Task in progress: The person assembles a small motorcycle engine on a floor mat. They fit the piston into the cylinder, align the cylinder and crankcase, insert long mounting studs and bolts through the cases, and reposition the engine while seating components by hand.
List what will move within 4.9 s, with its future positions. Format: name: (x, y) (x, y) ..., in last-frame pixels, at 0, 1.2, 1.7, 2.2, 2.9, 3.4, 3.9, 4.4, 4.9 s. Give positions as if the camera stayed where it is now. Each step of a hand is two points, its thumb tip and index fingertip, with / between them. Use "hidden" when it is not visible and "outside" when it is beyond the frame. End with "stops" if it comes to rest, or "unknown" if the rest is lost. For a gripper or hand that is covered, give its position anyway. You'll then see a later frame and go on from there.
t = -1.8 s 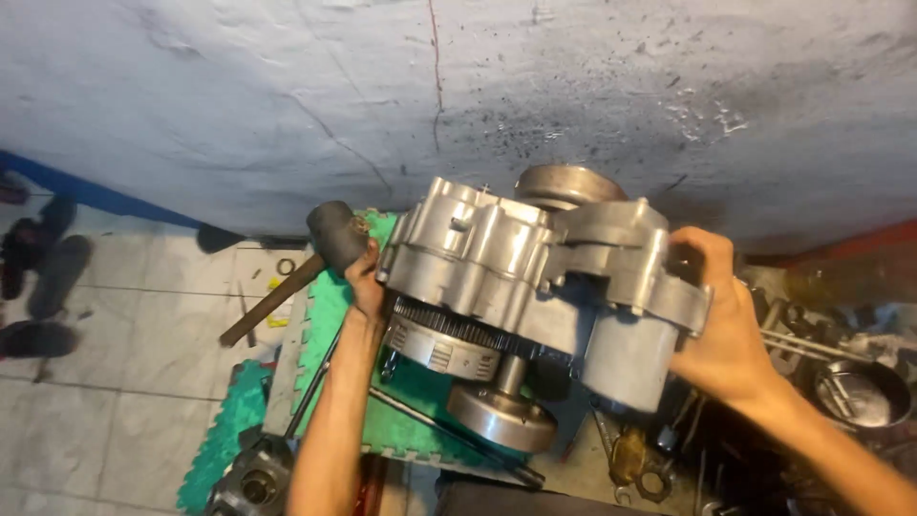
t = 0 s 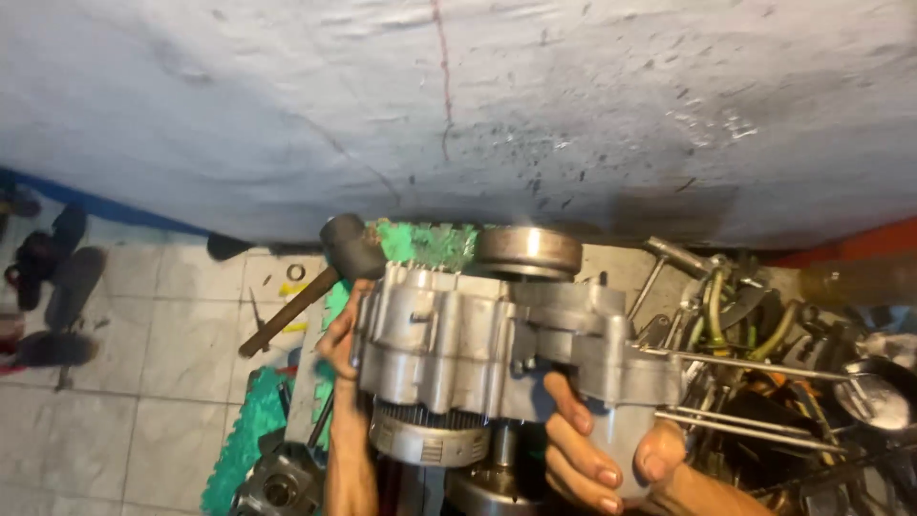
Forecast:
silver motorcycle engine: (502, 358) (510, 338) (515, 312) (523, 304) (521, 302) (524, 305) (530, 300) (524, 303) (517, 312)
rubber mallet with wooden handle: (321, 281) (321, 281) (321, 281) (321, 281) (321, 281) (321, 281) (321, 281) (321, 281) (314, 307)
left hand: (344, 320)/(368, 290) (497, 436)/(479, 346) (510, 413)/(496, 320) (514, 404)/(493, 321) (526, 406)/(496, 324) (528, 401)/(492, 331) (532, 387)/(490, 332) (467, 374)/(427, 340) (323, 308)/(299, 300)

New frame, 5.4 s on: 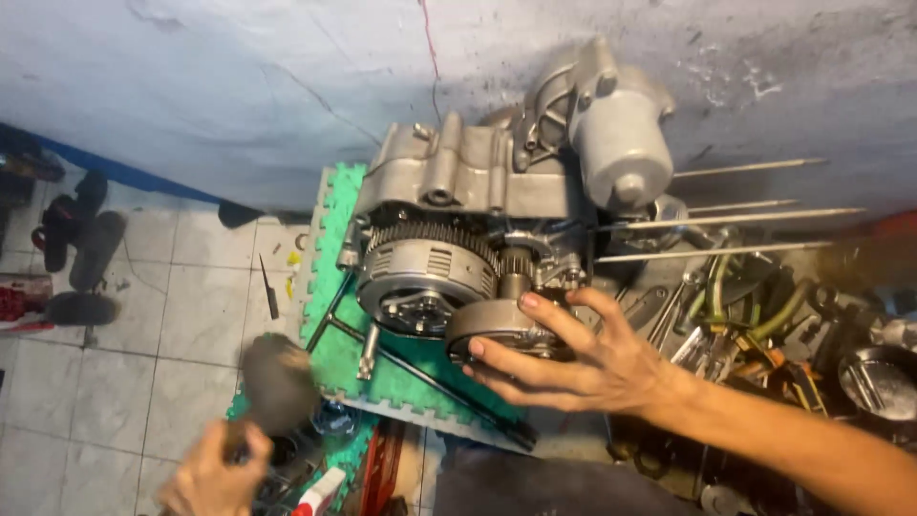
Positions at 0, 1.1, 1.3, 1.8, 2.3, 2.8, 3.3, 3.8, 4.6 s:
rubber mallet with wooden handle: (261, 409) (317, 255) (315, 272) (321, 245) (331, 239) (331, 239) hidden hidden hidden
small round metal parts bowl: (877, 381) (877, 381) (877, 381) (877, 381) (877, 381) (877, 381) (877, 381) (902, 341) (604, 331)
left hand: (255, 423)/(236, 435) (403, 341)/(407, 316) (400, 340)/(408, 320) (412, 346)/(399, 342) (548, 406)/(550, 393) (545, 400)/(544, 391) (571, 375)/(585, 344) (598, 354)/(594, 343) (609, 376)/(590, 309)
right hand: (509, 358)/(481, 370) (504, 358)/(477, 373) (498, 363)/(471, 376) (517, 356)/(469, 372) (686, 337)/(685, 317) (664, 361)/(663, 337) outside outside (639, 386)/(625, 341)

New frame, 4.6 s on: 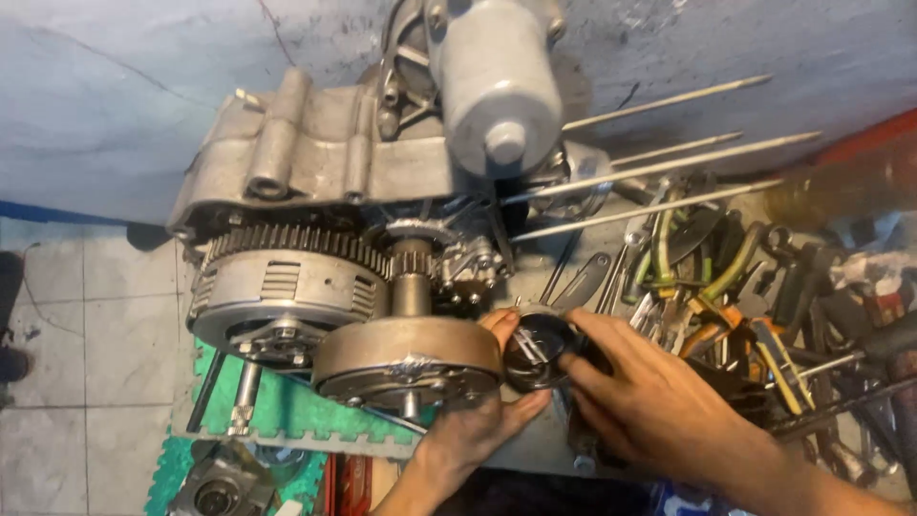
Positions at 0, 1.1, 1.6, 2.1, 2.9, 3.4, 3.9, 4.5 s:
small round metal parts bowl: (537, 348) (541, 330) (527, 330) (534, 335) (529, 348) (526, 350) (527, 344) (533, 343)
left hand: (555, 395)/(519, 323) (556, 361)/(553, 334) (536, 395)/(498, 352) (551, 383)/(530, 353) (549, 390)/(526, 362) (548, 394)/(522, 354) (550, 391)/(527, 362) (539, 386)/(513, 358)
right hand: (588, 406)/(567, 355) (575, 396)/(556, 368) (603, 378)/(560, 333) (588, 356)/(574, 345) (561, 351)/(555, 332) (557, 353)/(551, 334) (564, 368)/(553, 356) (558, 370)/(569, 346)

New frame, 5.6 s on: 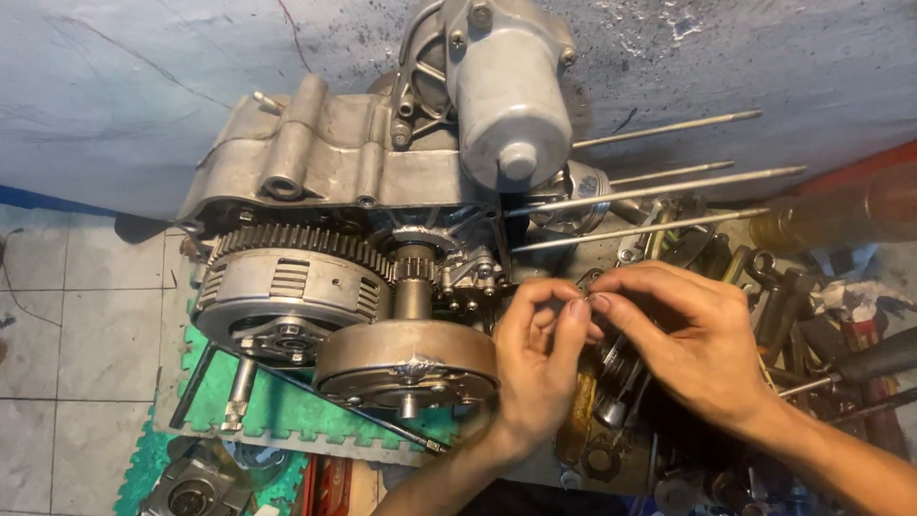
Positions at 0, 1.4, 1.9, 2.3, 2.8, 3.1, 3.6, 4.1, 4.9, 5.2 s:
small wire circlip: (587, 297) (574, 244) (587, 239) (587, 248) (578, 230) (578, 230) (613, 229) (649, 229) (647, 181) (658, 170)
left hand: (578, 311)/(576, 297) (574, 262)/(571, 253) (569, 255)/(556, 233) (576, 255)/(578, 251) (560, 232)/(561, 227) (566, 244)/(563, 231) (584, 283)/(562, 250) (605, 282)/(567, 213) (598, 264)/(570, 209) (615, 272)/(572, 207)
right hand: (602, 308)/(598, 286) (600, 252)/(602, 222) (602, 240)/(610, 242) (601, 250)/(608, 239) (594, 236)/(597, 214) (590, 235)/(602, 210) (589, 234)/(590, 204) (652, 228)/(674, 213) (657, 177)/(677, 165) (653, 174)/(674, 162)

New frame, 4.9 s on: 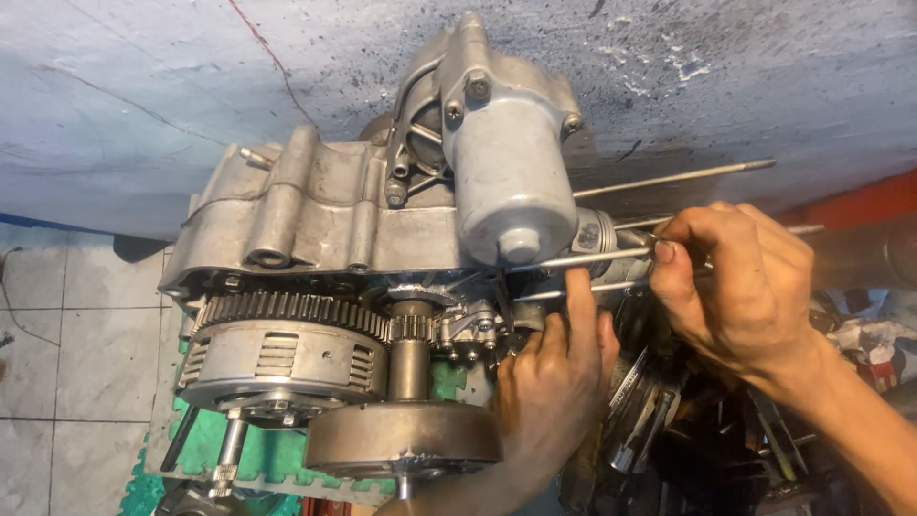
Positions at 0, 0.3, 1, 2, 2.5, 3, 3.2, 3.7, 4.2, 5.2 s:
small wire circlip: (652, 239) (663, 233) hidden (582, 311) (594, 328) (597, 337) (594, 341) hidden hidden hidden
left hand: (600, 316)/(571, 259) (618, 325)/(573, 259) (583, 339)/(591, 327) (572, 325)/(587, 323) (586, 329)/(597, 339) (588, 342)/(588, 339) (588, 347)/(586, 344) (569, 309)/(563, 299) (563, 292)/(563, 288) (579, 331)/(579, 278)
right hand: (662, 236)/(684, 226) (659, 237)/(681, 227) (593, 296)/(602, 282) (600, 320)/(599, 318) (615, 302)/(603, 240) (602, 291)/(599, 216) (596, 287)/(594, 214) (592, 273)/(589, 191) (579, 278)/(574, 188) (657, 305)/(673, 294)

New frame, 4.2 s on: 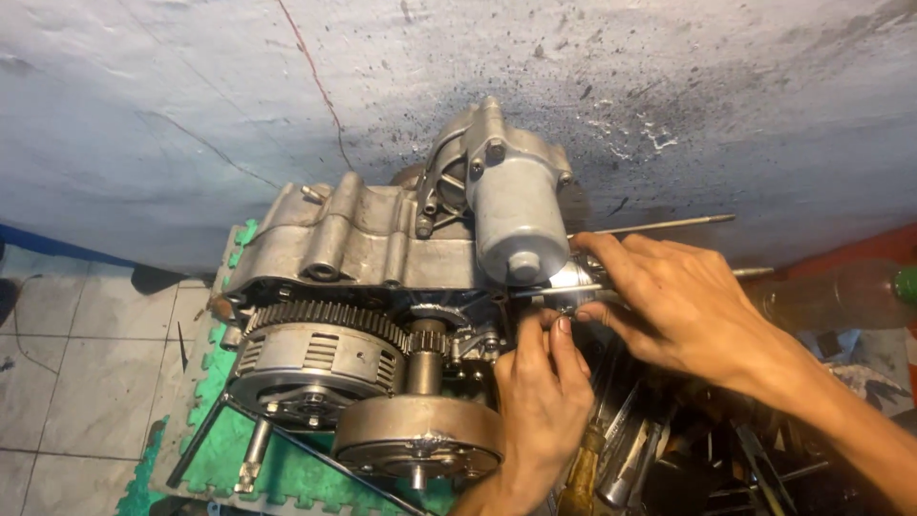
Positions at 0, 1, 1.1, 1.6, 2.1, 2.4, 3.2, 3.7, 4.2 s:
left hand: (563, 322)/(563, 319) (578, 357)/(577, 311) (563, 341)/(568, 298) (555, 312)/(565, 290) (558, 315)/(570, 298) (557, 313)/(562, 290) (557, 315)/(569, 297) (556, 312)/(565, 287) (559, 321)/(569, 292)
right hand: (578, 309)/(574, 232) (644, 335)/(657, 324) (643, 324)/(661, 313) (627, 336)/(625, 310) (600, 324)/(582, 299) (597, 325)/(580, 294) (590, 323)/(600, 301) (587, 321)/(587, 299) (592, 335)/(580, 304)

